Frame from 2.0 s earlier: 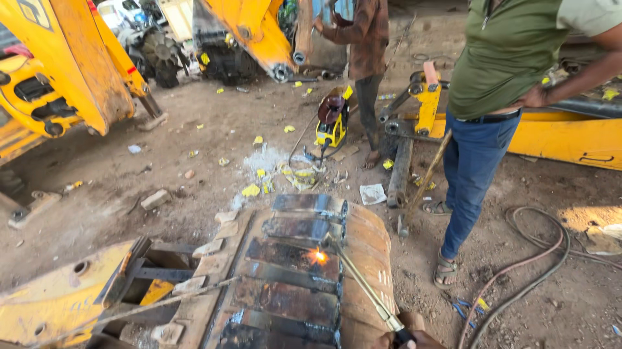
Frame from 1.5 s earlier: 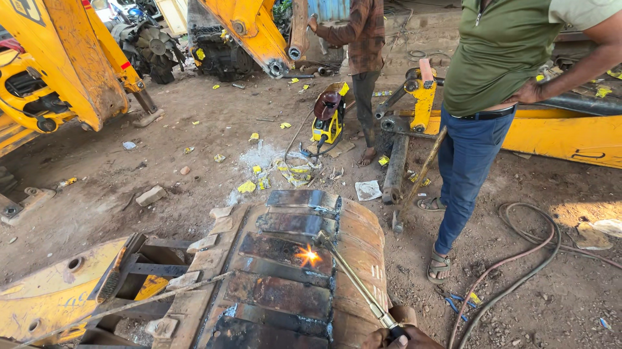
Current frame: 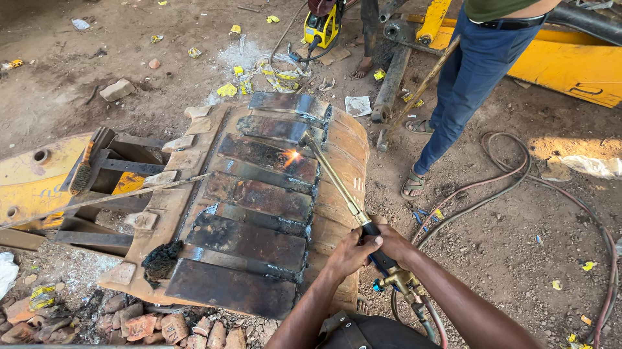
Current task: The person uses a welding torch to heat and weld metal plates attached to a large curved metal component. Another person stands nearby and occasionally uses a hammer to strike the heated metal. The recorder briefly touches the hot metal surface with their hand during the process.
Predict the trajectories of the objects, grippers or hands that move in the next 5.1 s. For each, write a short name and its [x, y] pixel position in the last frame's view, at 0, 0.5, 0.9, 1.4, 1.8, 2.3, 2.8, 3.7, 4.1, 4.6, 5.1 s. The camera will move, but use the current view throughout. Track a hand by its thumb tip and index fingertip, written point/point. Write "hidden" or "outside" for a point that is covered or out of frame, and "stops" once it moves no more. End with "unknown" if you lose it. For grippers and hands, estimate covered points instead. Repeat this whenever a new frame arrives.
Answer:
brass gas torch with black handle: [364, 220] [364, 227] [367, 234] [366, 236] [364, 225] [364, 227] [366, 228] [364, 219] [368, 225] [371, 234] [368, 224]
left hand: [380, 241]/[370, 238] [381, 245]/[372, 250] [382, 252]/[373, 260] [380, 253]/[373, 261] [378, 245]/[372, 251] [375, 243]/[367, 251] [374, 238]/[365, 247] [377, 238]/[370, 244] [376, 241]/[369, 253] [379, 246]/[372, 257] [376, 238]/[368, 251]
right hand: [365, 234]/[358, 237] [367, 240]/[362, 241] [369, 253]/[365, 250] [367, 255]/[365, 252] [366, 240]/[362, 242] [366, 245]/[362, 243] [368, 253]/[364, 245] [366, 234]/[359, 234] [368, 247]/[365, 244] [375, 259]/[372, 254] [368, 247]/[366, 243]

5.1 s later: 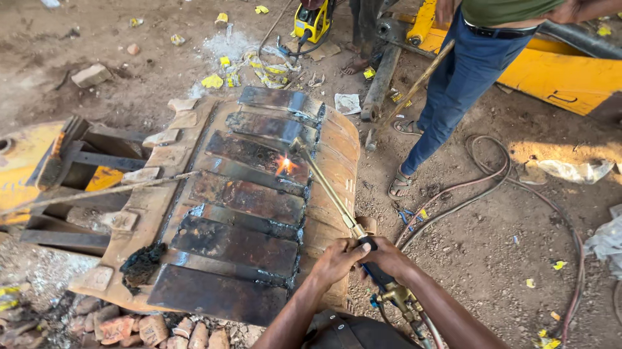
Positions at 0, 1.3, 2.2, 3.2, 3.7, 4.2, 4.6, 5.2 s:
brass gas torch with black handle: [359, 232] [354, 247] [348, 225] [355, 248] [352, 239] [351, 228] [354, 236] [354, 239]
left hand: [367, 247]/[358, 259] [354, 246]/[352, 253] [353, 234]/[349, 247] [355, 248]/[354, 261] [355, 246]/[353, 254] [353, 238]/[345, 243] [353, 241]/[345, 245] [355, 243]/[343, 248]
right hand: [358, 255]/[356, 250] [354, 273]/[356, 271] [345, 249]/[346, 246] [354, 270]/[357, 268] [350, 263]/[349, 259] [347, 253]/[350, 244] [356, 268]/[357, 265] [355, 264]/[354, 256]

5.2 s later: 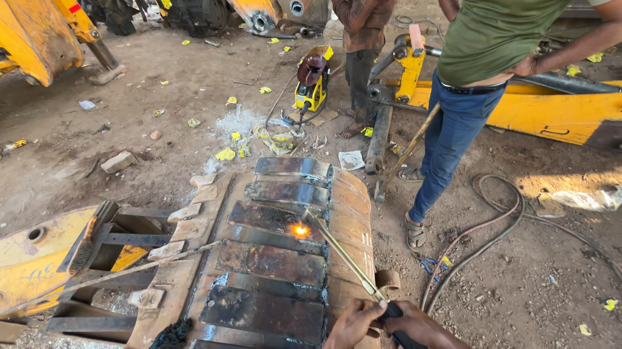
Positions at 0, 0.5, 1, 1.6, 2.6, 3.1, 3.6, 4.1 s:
brass gas torch with black handle: [381, 299] [379, 293] [382, 303] [383, 309] [378, 301] [382, 310] [382, 298] [377, 286]
left hand: [383, 303]/[372, 310] [381, 303]/[379, 310] [384, 309]/[385, 319] [386, 314]/[386, 327] [373, 310]/[374, 317] [380, 318]/[380, 320] [387, 310]/[387, 322] [382, 298]/[382, 311]
right hand: [387, 327]/[384, 318] [382, 321]/[382, 311] [386, 332]/[385, 327] [389, 337]/[388, 332] [382, 330]/[383, 322] [388, 336]/[386, 328] [384, 325]/[383, 317] [378, 312]/[377, 309]

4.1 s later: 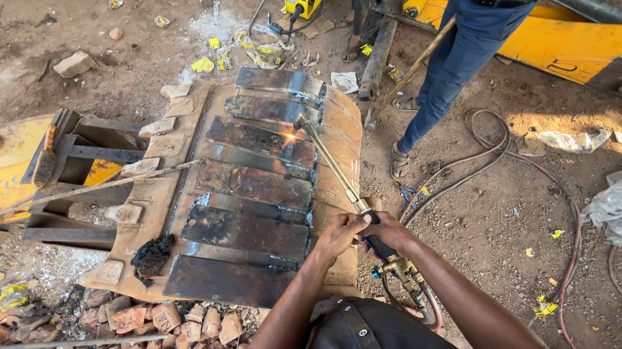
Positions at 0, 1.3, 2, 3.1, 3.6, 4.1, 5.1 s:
brass gas torch with black handle: [363, 207] [369, 226] [363, 207] [365, 222] [366, 230] [365, 224] [361, 206]
left hand: [367, 219]/[364, 231] [372, 232]/[371, 247] [366, 219]/[362, 230] [379, 289]/[384, 284] [370, 284]/[375, 288] [364, 232]/[363, 231] [364, 219]/[355, 210]
right hand: [361, 231]/[360, 228] [370, 250]/[370, 247] [361, 229]/[359, 225] [365, 247]/[366, 241] [368, 254]/[370, 244] [366, 249]/[367, 244] [360, 230]/[359, 225]

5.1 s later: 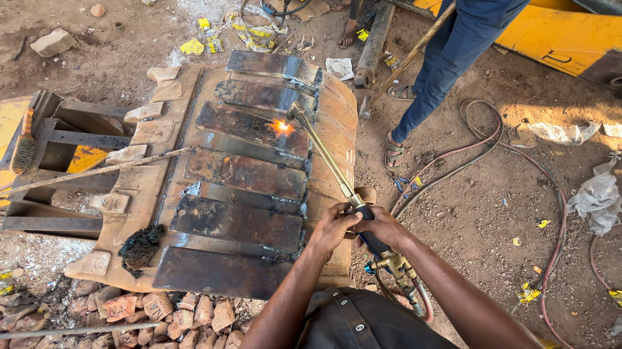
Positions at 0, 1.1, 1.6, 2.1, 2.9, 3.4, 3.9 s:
brass gas torch with black handle: [357, 202] [359, 218] [364, 198] [364, 204] [366, 222] [361, 204] [361, 202]
left hand: [359, 215]/[350, 206] [362, 224]/[364, 229] [367, 206]/[366, 212] [368, 212]/[367, 218] [369, 230]/[368, 236] [365, 217]/[364, 221] [365, 215]/[365, 215]
right hand: [355, 227]/[354, 221] [362, 244]/[361, 240] [363, 222]/[361, 219] [365, 228]/[364, 225] [366, 246]/[365, 242] [360, 229]/[357, 223] [360, 227]/[357, 223]

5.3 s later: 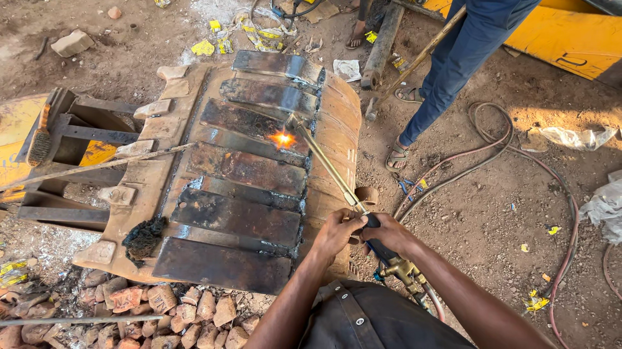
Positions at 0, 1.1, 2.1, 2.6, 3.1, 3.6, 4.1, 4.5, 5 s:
brass gas torch with black handle: [363, 210] [361, 201] [364, 206] [362, 195] [363, 203] [365, 213] [362, 201] [363, 199] [365, 206]
right hand: [361, 234]/[360, 231] [362, 224]/[360, 221] [363, 230]/[362, 226] [361, 218]/[359, 216] [363, 228]/[358, 218] [367, 234]/[357, 228] [361, 225]/[359, 217] [363, 222]/[360, 219] [366, 231]/[364, 228]

